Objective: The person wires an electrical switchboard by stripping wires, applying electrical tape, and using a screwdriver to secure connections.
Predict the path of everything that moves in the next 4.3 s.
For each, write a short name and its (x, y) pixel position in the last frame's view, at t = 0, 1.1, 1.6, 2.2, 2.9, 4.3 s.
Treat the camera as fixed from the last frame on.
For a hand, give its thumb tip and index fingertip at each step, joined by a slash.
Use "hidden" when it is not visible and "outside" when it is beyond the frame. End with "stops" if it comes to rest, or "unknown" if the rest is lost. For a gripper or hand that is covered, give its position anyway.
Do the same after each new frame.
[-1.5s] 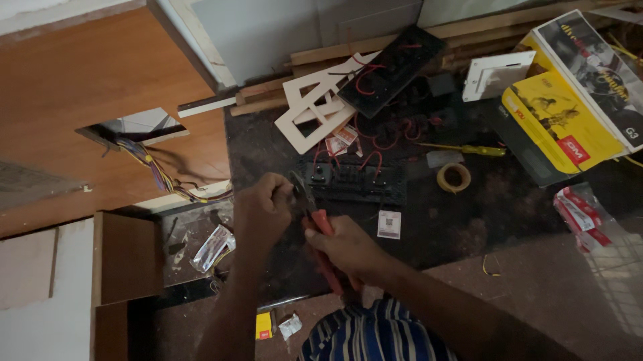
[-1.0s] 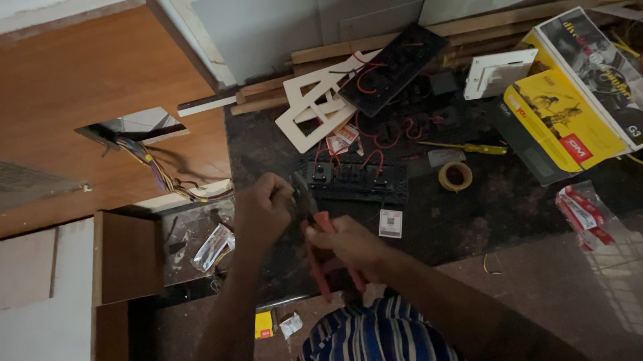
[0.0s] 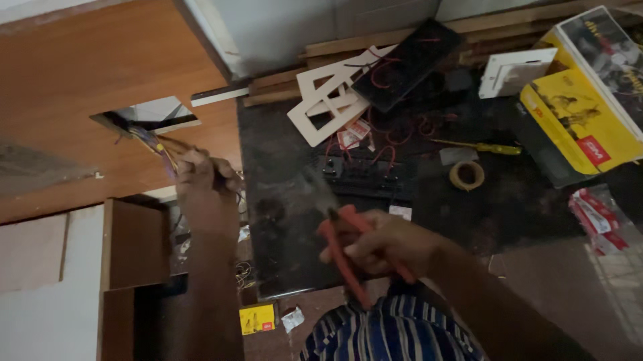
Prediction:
red-handled pliers: (347, 231) (441, 208) (435, 203) (431, 188) (437, 181) (470, 199)
short black wire: hidden (413, 175) (405, 168) (400, 162) (398, 167) hidden
left hand: (204, 156)/(205, 160) (410, 178)/(409, 175) (406, 171)/(402, 172) (404, 164)/(399, 165) (420, 173)/(394, 181) (393, 162)/(389, 162)
right hand: (353, 249)/(328, 235) (430, 230)/(429, 231) (428, 227)/(428, 220) (430, 207)/(434, 201) (436, 198)/(441, 207) (484, 229)/(471, 183)

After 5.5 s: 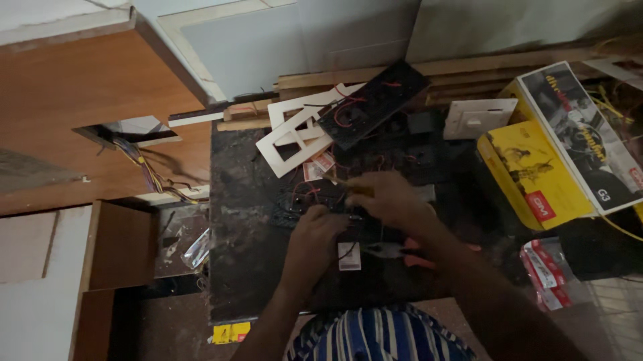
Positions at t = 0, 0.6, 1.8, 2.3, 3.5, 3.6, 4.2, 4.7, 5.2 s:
yellow screwdriver: (352, 188) (339, 190) (335, 208) (347, 195) (359, 202) (359, 218) (385, 206) (389, 198) (387, 196)
left hand: (337, 234)/(344, 224) (334, 231)/(343, 223) (339, 230)/(345, 223) (346, 231)/(346, 221) (343, 217)/(345, 207) (345, 222)/(349, 214) (347, 229)/(349, 230) (344, 220)/(350, 220) (350, 213)/(350, 213)
right hand: (350, 203)/(346, 185) (339, 208)/(349, 197) (342, 213)/(345, 207) (346, 214)/(342, 203) (364, 224)/(361, 200) (363, 228)/(358, 212) (371, 224)/(374, 225) (368, 213)/(371, 232) (370, 219)/(370, 225)

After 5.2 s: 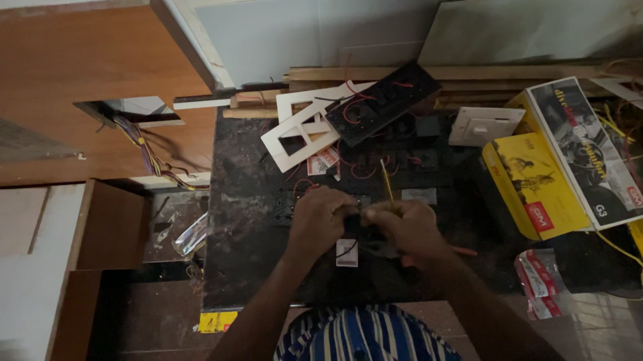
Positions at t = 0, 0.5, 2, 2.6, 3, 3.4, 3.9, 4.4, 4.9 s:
yellow screwdriver: (390, 195) (398, 188) (365, 191) (367, 194) (366, 192) (366, 195) (368, 195) (368, 195) (385, 181)
left hand: (353, 207)/(353, 207) (349, 207)/(353, 203) (350, 200)/(347, 197) (344, 211)/(340, 202) (344, 208)/(339, 206) (345, 208)/(339, 203) (344, 205)/(339, 203) (343, 205)/(340, 202) (342, 204)/(343, 198)
right hand: (372, 216)/(371, 222) (376, 203)/(373, 215) (360, 222)/(361, 197) (360, 219)/(363, 195) (358, 220)/(361, 194) (358, 220)/(362, 195) (357, 218)/(361, 194) (356, 218)/(360, 195) (390, 195)/(387, 174)

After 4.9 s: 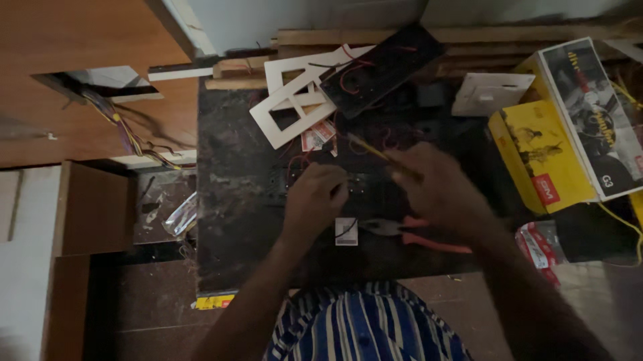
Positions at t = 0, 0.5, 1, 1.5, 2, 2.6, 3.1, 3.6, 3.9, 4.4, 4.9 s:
yellow screwdriver: (387, 159) (386, 176) hidden hidden hidden hidden hidden hidden hidden hidden hidden
left hand: (342, 185)/(342, 178) (342, 191)/(339, 183) (336, 188)/(335, 182) (333, 189)/(329, 189) (331, 189)/(326, 187) (332, 189)/(328, 186) (333, 185)/(328, 182) (335, 185)/(332, 183) (335, 185)/(330, 184) (339, 183)/(334, 179) (339, 186)/(334, 180)
right hand: (392, 174)/(389, 152) (384, 186)/(392, 172) (376, 194)/(372, 184) (353, 177)/(366, 158) (345, 173)/(354, 158) (343, 172)/(350, 153) (343, 174)/(355, 156) (344, 175)/(357, 157) (355, 172)/(366, 156) (356, 166)/(370, 150) (361, 165)/(372, 148)

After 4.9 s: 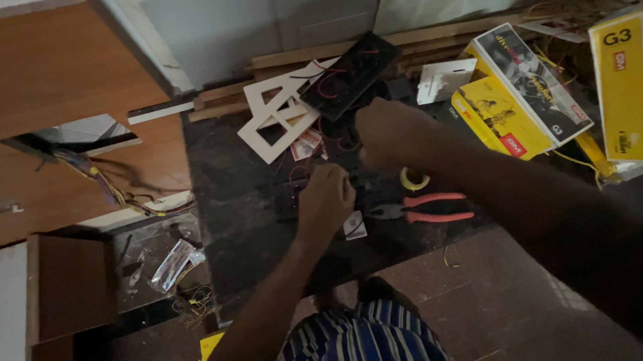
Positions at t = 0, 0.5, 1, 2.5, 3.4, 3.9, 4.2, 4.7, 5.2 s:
left hand: (348, 182)/(342, 177) (346, 180)/(344, 177) (346, 176)/(343, 179) (345, 175)/(342, 175) (345, 177)/(340, 175) (362, 189)/(350, 170) stops
right hand: (368, 154)/(373, 138) (373, 159)/(369, 154) (371, 157)/(367, 154) (362, 163)/(359, 147) (368, 165)/(371, 151) (364, 162)/(367, 151) (370, 159)/(365, 153) (375, 157)/(376, 147) (369, 155)/(373, 141)

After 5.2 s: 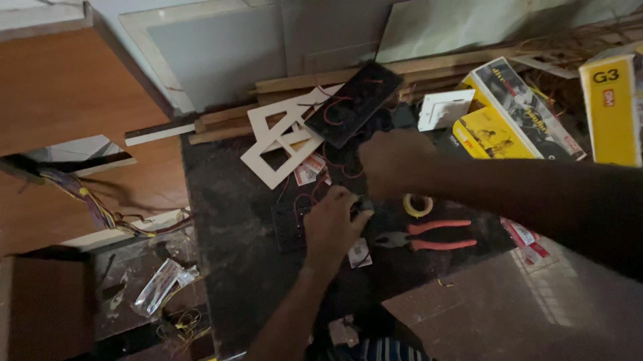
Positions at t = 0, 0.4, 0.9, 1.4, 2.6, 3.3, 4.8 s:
red-handled pliers: (420, 238) (420, 238) (420, 238) (420, 238) (421, 241) (389, 239) (312, 253)
left hand: (371, 214)/(355, 199) (372, 214)/(356, 200) (367, 221)/(356, 197) (328, 227)/(329, 206) (305, 249)/(297, 246) (285, 243)/(276, 246) (267, 225)/(266, 221)
right hand: (379, 183)/(382, 170) (394, 192)/(391, 187) (390, 181)/(391, 173) (407, 194)/(405, 185) (426, 250)/(411, 232) (396, 263)/(387, 261) (313, 275)/(309, 276)

